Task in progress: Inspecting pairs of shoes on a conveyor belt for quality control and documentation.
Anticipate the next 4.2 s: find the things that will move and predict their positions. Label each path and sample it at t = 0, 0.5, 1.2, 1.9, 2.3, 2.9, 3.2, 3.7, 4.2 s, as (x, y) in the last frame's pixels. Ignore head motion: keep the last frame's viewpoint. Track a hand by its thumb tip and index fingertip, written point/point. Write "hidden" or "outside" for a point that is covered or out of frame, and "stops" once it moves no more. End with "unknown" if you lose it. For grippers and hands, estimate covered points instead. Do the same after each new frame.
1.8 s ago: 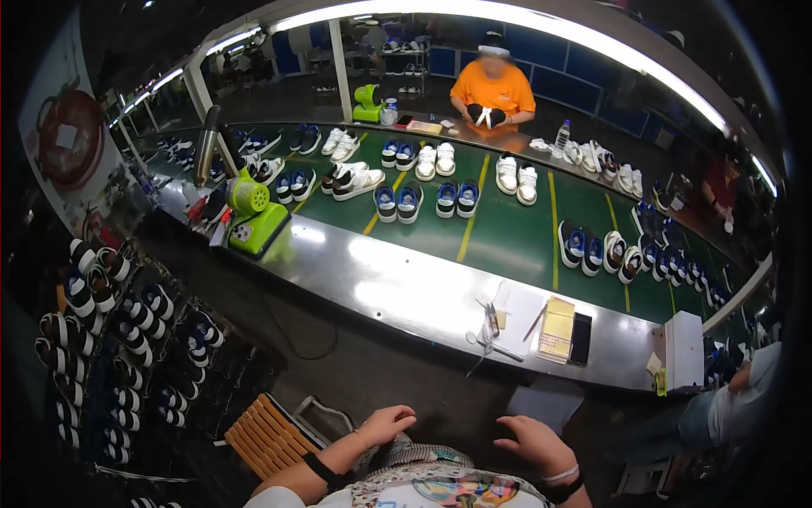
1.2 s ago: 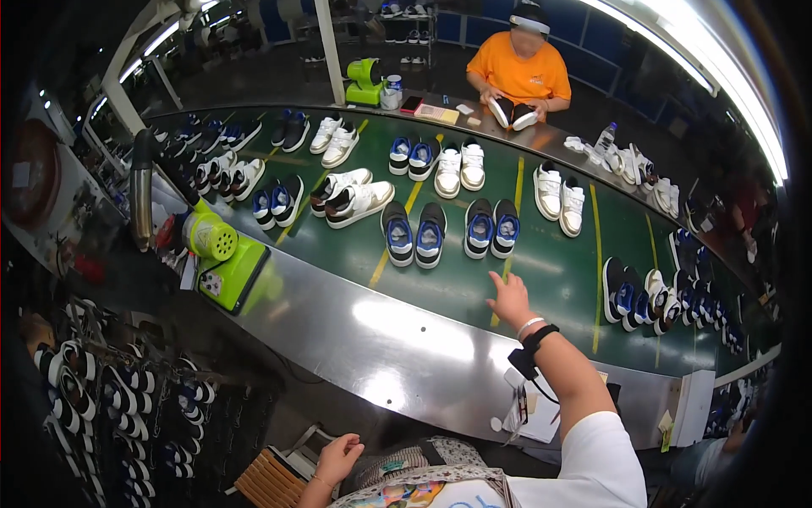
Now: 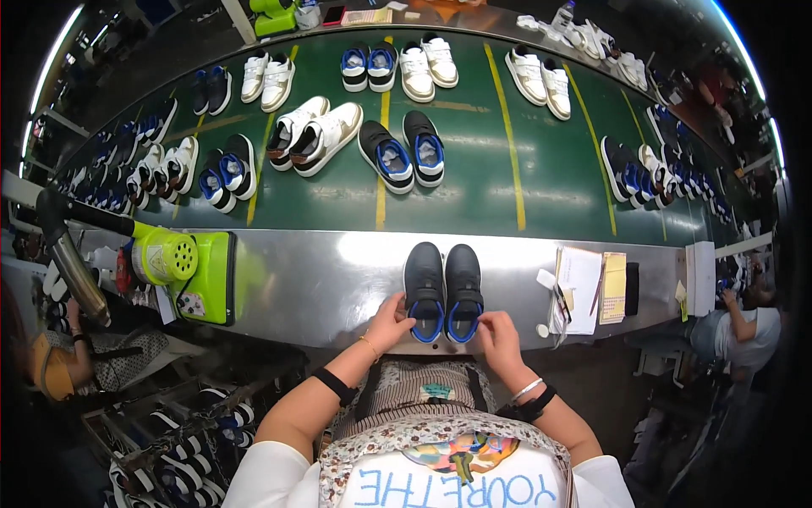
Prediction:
black sneaker with blue lining: (425, 291) (408, 289) (396, 291) (387, 298) (380, 284) (386, 273) (383, 273) (456, 217) (542, 154)
black sneaker with blue lining: (463, 291) (473, 296) (460, 291) (432, 301) (441, 291) (431, 276) (418, 273) (499, 214) (567, 163)
left hand: (412, 321)/(402, 295) (397, 317)/(398, 293) (384, 329)/(390, 296) (372, 297)/(371, 277) (360, 276)/(385, 275) (361, 272)/(376, 266) (362, 292)/(369, 277) (317, 281)/(310, 265) (310, 282)/(298, 264)
right hand: (483, 326)/(484, 320) (477, 321)/(478, 300) (466, 324)/(461, 297) (446, 303)/(454, 283) (456, 286)/(435, 283) (451, 282)/(448, 279) (411, 314)/(417, 294) (460, 275)/(477, 257) (431, 207)/(420, 172)

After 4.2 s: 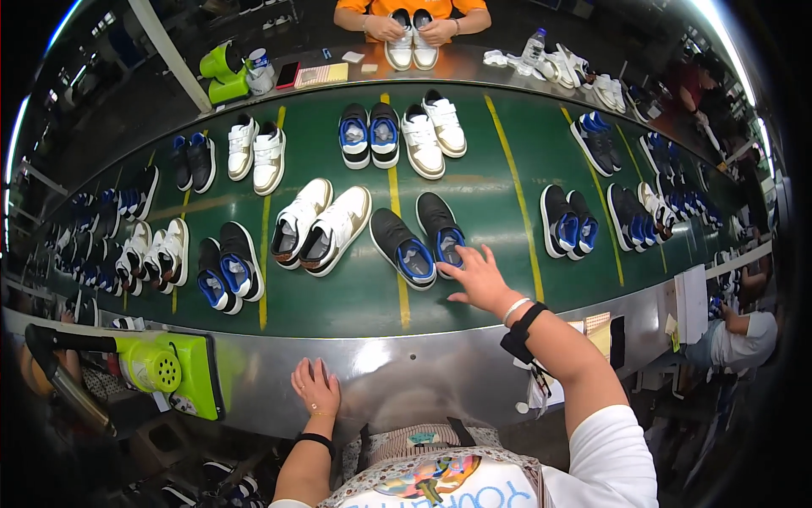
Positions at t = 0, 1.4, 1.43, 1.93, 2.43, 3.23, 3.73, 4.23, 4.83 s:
black sneaker with blue lining: (402, 248) (355, 374) (355, 375) (347, 383) (338, 396) (316, 399) (319, 376) (330, 372) (330, 368)
black sneaker with blue lining: (440, 231) (425, 373) (424, 374) (427, 392) (408, 399) (396, 400) (394, 383) (382, 380) (368, 363)
left hand: (332, 378)/(318, 362) (340, 404)/(347, 382) (341, 406)/(348, 383) (294, 418)/(321, 385) (283, 400)/(344, 401) (283, 412)/(302, 379) (298, 381)/(317, 375) (305, 374)/(320, 366) (313, 390)/(315, 371)
right hand: (454, 297)/(441, 264) (429, 402)/(424, 382) (427, 404)/(422, 383) (446, 434)/(422, 398) (439, 408)/(383, 401) (407, 424)/(403, 391) (393, 392)/(374, 386) (387, 384)/(369, 377) (340, 421)/(346, 402)

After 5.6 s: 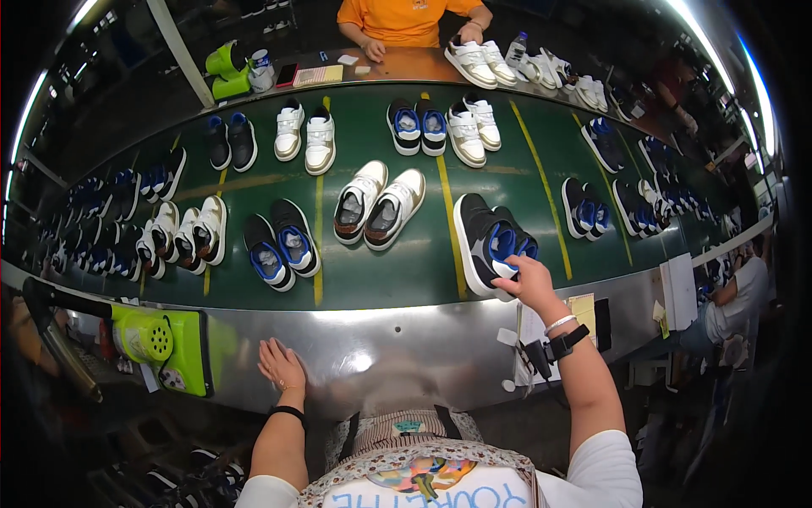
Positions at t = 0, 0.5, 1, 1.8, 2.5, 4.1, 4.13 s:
black sneaker with blue lining: (478, 244) (514, 214) stops
black sneaker with blue lining: (511, 239) (541, 219) stops
white and gold sneaker: (359, 201) (360, 197) (350, 339) hidden hidden (318, 396) (318, 396)
white and gold sneaker: (395, 208) (400, 199) (399, 327) (334, 364) (350, 390) (399, 404) (398, 404)
black thread snips: (552, 385) (552, 385) (552, 385) (552, 385) (501, 343) (459, 425) (458, 425)
left hand: (289, 352)/(271, 339) (291, 356)/(273, 342) (288, 349)/(270, 337) (322, 364)/(339, 345) (326, 390)/(344, 372) (383, 422)/(382, 370) (382, 421)/(380, 370)
right hand: (497, 281)/(509, 262) (367, 247)/(368, 222) (381, 389)/(382, 370) (377, 412)/(375, 392) (504, 359)/(507, 354) (457, 457)/(462, 445) (456, 457)/(461, 445)

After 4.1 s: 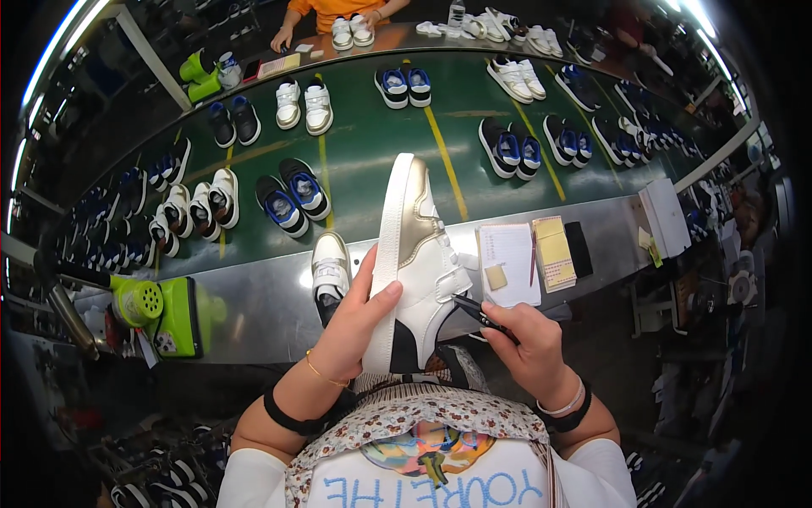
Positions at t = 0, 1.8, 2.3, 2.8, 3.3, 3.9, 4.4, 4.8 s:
white and gold sneaker: (330, 273) (311, 281) (312, 281) (304, 262) (266, 274) (263, 295) (262, 289) (265, 287)
white and gold sneaker: (414, 264) (370, 269) (377, 276) (380, 262) (357, 273) (350, 288) (329, 292) (316, 294)
black thread snips: (482, 316) (502, 269) stops
left hand: (400, 284)/(391, 245) (310, 298)/(295, 270) (298, 317)/(294, 285) (297, 307)/(313, 278) (234, 281)/(285, 270) (258, 288)/(272, 269) (260, 286)/(278, 279) (260, 285)/(279, 276)
right hand: (488, 333)/(489, 305) (384, 306)/(372, 285) (383, 314)/(379, 296) (378, 295)/(367, 285) (410, 277)/(360, 263) (359, 284)/(368, 265) (335, 284)/(320, 282) (329, 280)/(308, 281)

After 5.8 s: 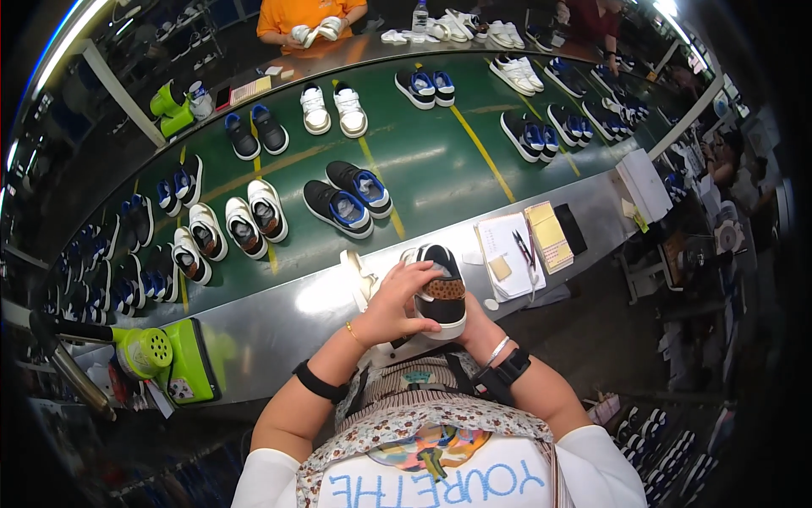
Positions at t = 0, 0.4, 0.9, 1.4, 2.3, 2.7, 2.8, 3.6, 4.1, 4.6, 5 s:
white and gold sneaker: (438, 292) (422, 300) (438, 283) (454, 277) (450, 288) (438, 292) (437, 293) (417, 301) (407, 311) (398, 321) (387, 333)
black thread snips: (523, 248) (500, 249) (484, 246) (496, 242) (490, 291) (482, 296) (482, 297) (467, 309) (469, 312) (455, 324) (436, 338)
left hand: (435, 332)/(435, 278) (429, 326)/(418, 284) (444, 310)/(431, 265) (460, 301)/(449, 248) (445, 317)/(451, 258) (433, 319)/(439, 261) (430, 321)/(437, 262) (405, 334)/(420, 269) (397, 343)/(412, 276) (386, 359)/(405, 292) (373, 373)/(396, 305)
right hand: (446, 273)/(421, 277) (495, 262)/(501, 254) (495, 251)/(496, 249) (521, 253)/(514, 234) (506, 314)/(506, 276) (496, 319)/(494, 282) (492, 320)/(490, 284) (477, 331)/(476, 296) (471, 337)/(471, 300) (450, 344)/(451, 308) (432, 356)/(430, 322)

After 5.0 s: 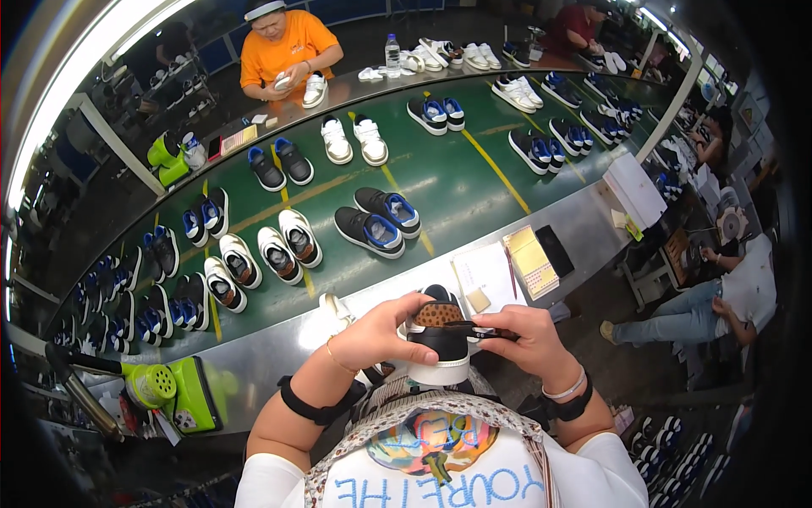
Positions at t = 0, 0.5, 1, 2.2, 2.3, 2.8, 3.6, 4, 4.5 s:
white and gold sneaker: (339, 316) (339, 316) (329, 318) (359, 323) (360, 322) (465, 144) stops
white and gold sneaker: (438, 334) (417, 302) (382, 307) (395, 310) (397, 307) (489, 137) stops
black thread snips: (482, 331) (496, 271) (479, 279) stops
black sneaker with blue lining: (369, 232) (369, 232) (369, 232) (369, 232) (369, 232) (369, 232) hidden hidden (348, 327)
black sneaker with blue lining: (388, 212) (388, 212) (388, 212) (388, 212) (388, 212) (388, 212) hidden hidden (374, 306)
left hand: (433, 367)/(445, 308) (414, 347)/(417, 309) (367, 363)/(367, 335) (320, 370)/(305, 352) (323, 371)/(307, 350) (326, 385)/(304, 351) (304, 401)/(290, 395) (282, 404)/(277, 401) (352, 366)/(334, 342)
right hand: (481, 347)/(477, 317) (482, 289)/(487, 275) (472, 295)/(471, 282) (386, 374)/(389, 353) (391, 373)/(394, 351) (470, 203)/(461, 174) (281, 283)/(268, 280) (250, 375)/(233, 372) (399, 371)/(394, 355)

